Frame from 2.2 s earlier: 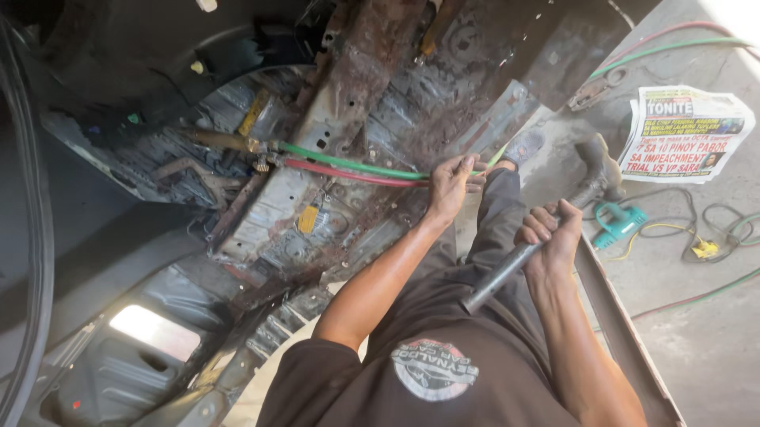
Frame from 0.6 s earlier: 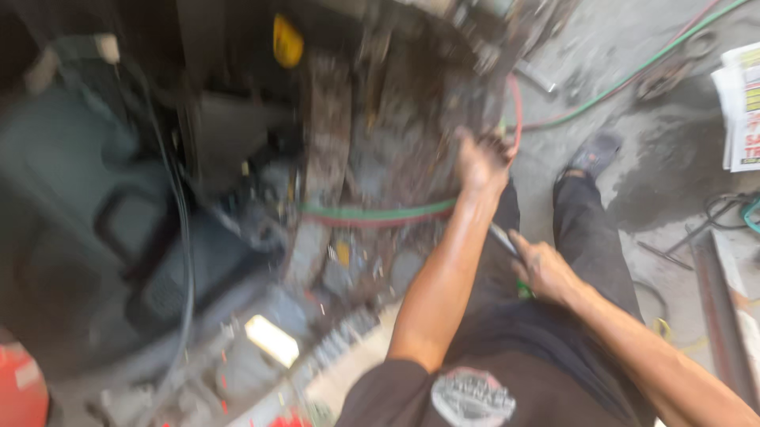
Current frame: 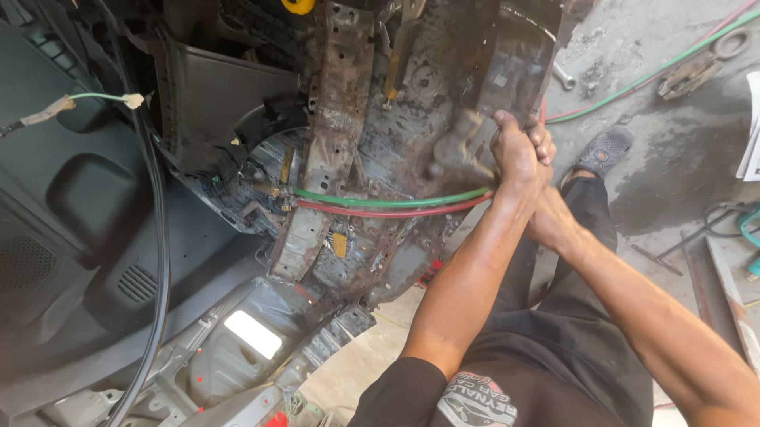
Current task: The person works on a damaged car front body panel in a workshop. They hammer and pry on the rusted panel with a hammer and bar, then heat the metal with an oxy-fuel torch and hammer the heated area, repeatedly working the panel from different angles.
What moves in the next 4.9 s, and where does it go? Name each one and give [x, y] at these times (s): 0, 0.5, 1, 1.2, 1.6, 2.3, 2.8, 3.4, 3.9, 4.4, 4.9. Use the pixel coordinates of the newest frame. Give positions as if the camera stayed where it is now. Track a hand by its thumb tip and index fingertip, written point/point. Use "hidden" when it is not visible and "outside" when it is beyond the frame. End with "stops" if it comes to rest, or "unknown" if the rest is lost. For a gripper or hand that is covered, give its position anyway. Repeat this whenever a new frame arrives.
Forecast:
ball-peen hammer with metal handle: [489, 180] [495, 173] [491, 169] [488, 200] [492, 172] [496, 187] [544, 265] [568, 249] [595, 245] [582, 250] [611, 255]
left hand: [497, 112]/[531, 124] [488, 119]/[525, 129] [487, 116]/[521, 129] [487, 116]/[522, 129] [488, 116]/[523, 127] [474, 125]/[509, 140] [462, 124]/[496, 137] [465, 109]/[501, 121] [474, 102]/[507, 118] [489, 97]/[521, 116] [499, 88]/[532, 112]
right hand: [506, 213]/[508, 200] [513, 202]/[512, 190] [515, 203]/[520, 193] [498, 229]/[496, 209] [511, 201]/[514, 183] [498, 210]/[507, 207] [507, 265]/[493, 236] [567, 266]/[570, 242] [587, 257]/[595, 234] [576, 269]/[582, 245] [593, 274]/[615, 238]

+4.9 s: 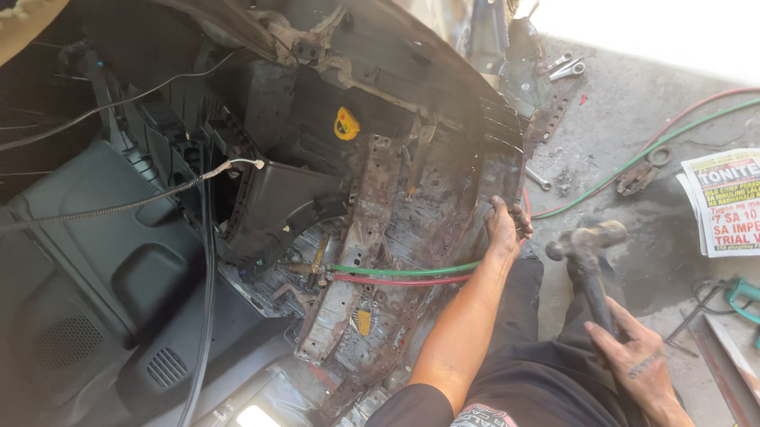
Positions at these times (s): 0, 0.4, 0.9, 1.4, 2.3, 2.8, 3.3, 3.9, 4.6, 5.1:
ball-peen hammer with metal handle: [601, 311] [584, 282] [667, 290] [652, 299] [650, 306] [644, 312] [649, 308] [647, 328] [487, 319] [485, 303]
left hand: [491, 189]/[518, 204] [485, 198]/[510, 212] [478, 203]/[502, 221] [476, 203]/[499, 222] [477, 203]/[499, 223] [475, 204]/[496, 226] [482, 198]/[504, 221] [496, 191]/[519, 208] [462, 279]/[475, 282] [470, 264]/[480, 264]
right hand: [590, 328]/[601, 297] [581, 297]/[584, 268] [650, 284]/[650, 282] [632, 284]/[631, 286] [631, 287]/[631, 290] [627, 291]/[625, 292] [635, 290]/[635, 294] [628, 311]/[633, 314] [471, 318]/[465, 287] [492, 340]/[491, 288]

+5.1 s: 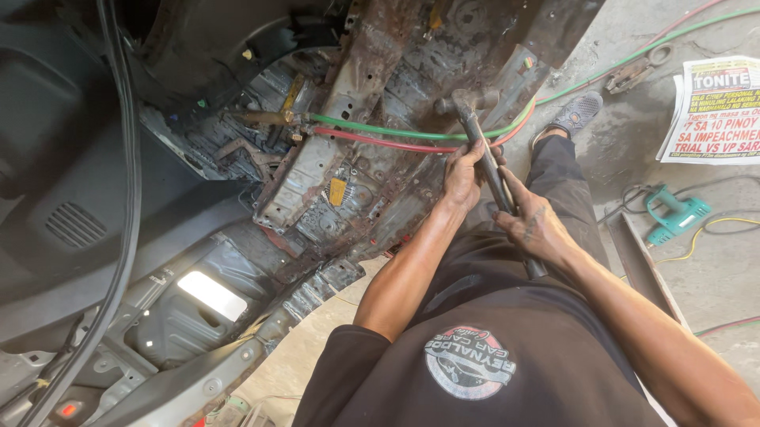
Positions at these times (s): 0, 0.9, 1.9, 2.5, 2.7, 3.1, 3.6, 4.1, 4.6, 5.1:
ball-peen hammer with metal handle: [496, 181] [501, 181] [489, 153] [457, 126] [455, 129] [450, 125] [444, 124] [419, 137] [412, 145] [458, 120]
left hand: [479, 139]/[489, 141] [440, 138]/[440, 105] [495, 108]/[498, 98] [465, 114]/[459, 137] [462, 117]/[458, 139] [461, 114]/[453, 140] [458, 110]/[451, 136] [444, 120]/[442, 146] [437, 124]/[437, 150] [466, 114]/[461, 137]
right hand: [497, 219]/[504, 167] [512, 219]/[511, 170] [478, 200]/[475, 204] [429, 180]/[421, 185] [421, 188]/[417, 197] [416, 183]/[409, 189] [407, 180]/[402, 190] [384, 195]/[379, 188] [386, 194]/[380, 193] [421, 191]/[421, 194]

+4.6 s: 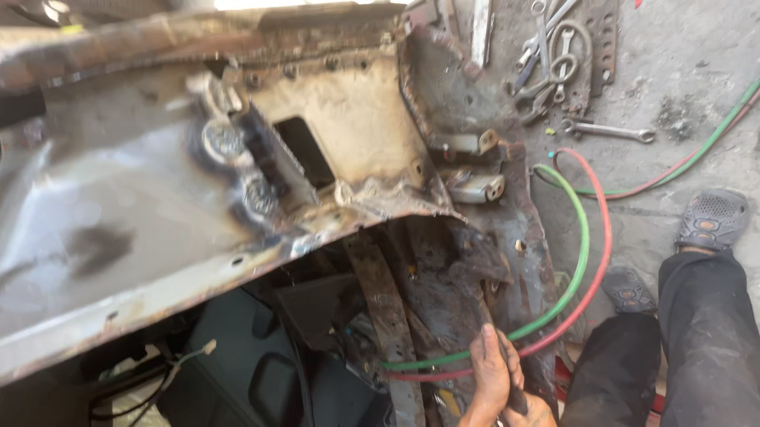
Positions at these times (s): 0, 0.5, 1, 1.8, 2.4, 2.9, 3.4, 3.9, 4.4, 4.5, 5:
ball-peen hammer with metal handle: [490, 336] [478, 341] [502, 379] [481, 332] [495, 339] [489, 335] [458, 357] [431, 377] [444, 333] [447, 324] [447, 315]
left hand: [482, 326]/[503, 347] [495, 313]/[514, 330] [519, 378]/[543, 398] [486, 325]/[509, 352] [486, 336]/[511, 363] [489, 333]/[512, 361] [469, 340]/[479, 330] [448, 358]/[438, 345] [469, 411]/[458, 409] [469, 406]/[462, 402] [453, 401]/[448, 394]
right hand: [500, 391]/[495, 390] [514, 398]/[518, 400] outside [511, 384]/[517, 404] [513, 399]/[512, 383] [515, 417]/[516, 388] [490, 397]/[490, 387] [466, 374]/[472, 364] [462, 326]/[466, 324] [466, 321]/[470, 318] [462, 311]/[475, 312]

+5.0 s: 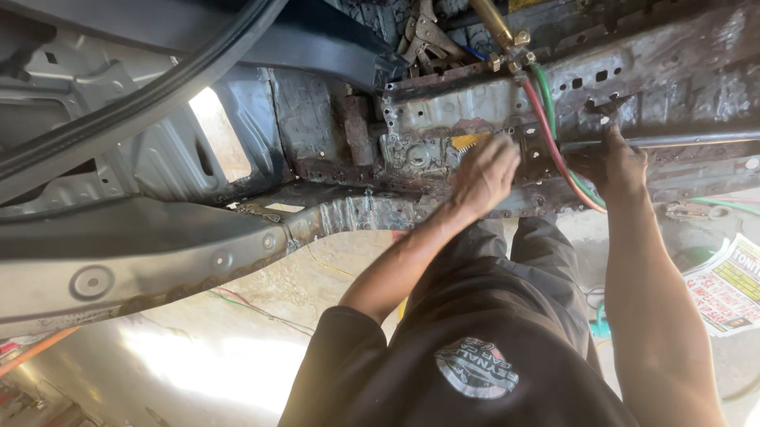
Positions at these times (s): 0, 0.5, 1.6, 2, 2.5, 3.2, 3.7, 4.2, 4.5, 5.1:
ball-peen hammer with metal handle: [683, 140] [695, 128] [696, 137] stops
brass oxy-fuel torch with red and green hoses: [489, 18] [489, 18] [456, 14] [500, 139] [581, 227] outside outside outside outside outside
blue lighter: [475, 53] [475, 53] [490, 109] [496, 132] [584, 216] outside outside outside outside outside
rusty perforated metal cross member: [588, 81] [595, 84] [628, 67] stops
left hand: [519, 157]/[517, 148] [487, 113]/[475, 93] [482, 66]/[490, 49] [483, 114]/[502, 116] [575, 202]/[589, 214] outside outside outside outside outside
right hand: [613, 128]/[586, 132] [627, 112]/[604, 117] [489, 104]/[487, 92] [547, 280]/[540, 237] [596, 340]/[597, 282] outside outside outside outside outside

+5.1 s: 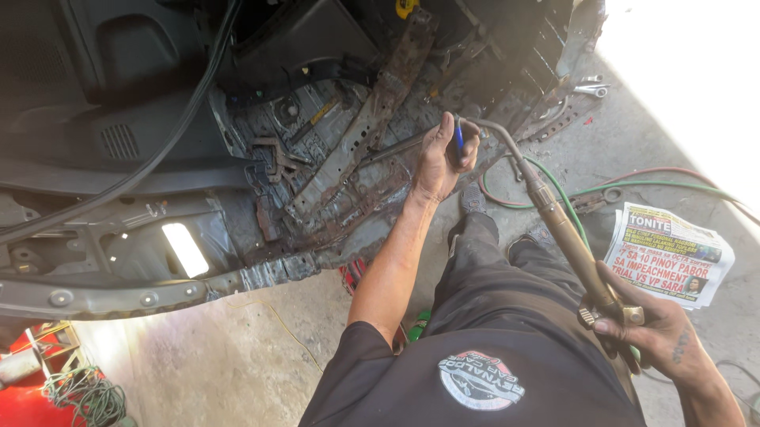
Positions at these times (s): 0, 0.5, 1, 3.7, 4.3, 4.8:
ball-peen hammer with metal handle: [404, 145] [404, 145] [404, 145] [404, 145] [432, 152] [433, 175]
brass oxy-fuel torch with red and green hoses: [556, 219] [557, 228] [563, 233] [543, 352] [528, 332] [528, 301]
blue lighter: [458, 138] [463, 149] [470, 163] hidden [439, 67] [439, 67]
left hand: [444, 113]/[475, 131] [452, 127]/[475, 147] [463, 146]/[481, 164] [458, 89]/[467, 68] [418, 172]/[412, 155] [413, 201]/[408, 214]
right hand: [594, 323]/[602, 267] [592, 325]/[600, 272] [596, 324]/[604, 274] [487, 417]/[483, 413] [485, 391]/[482, 385] [486, 361]/[483, 351]

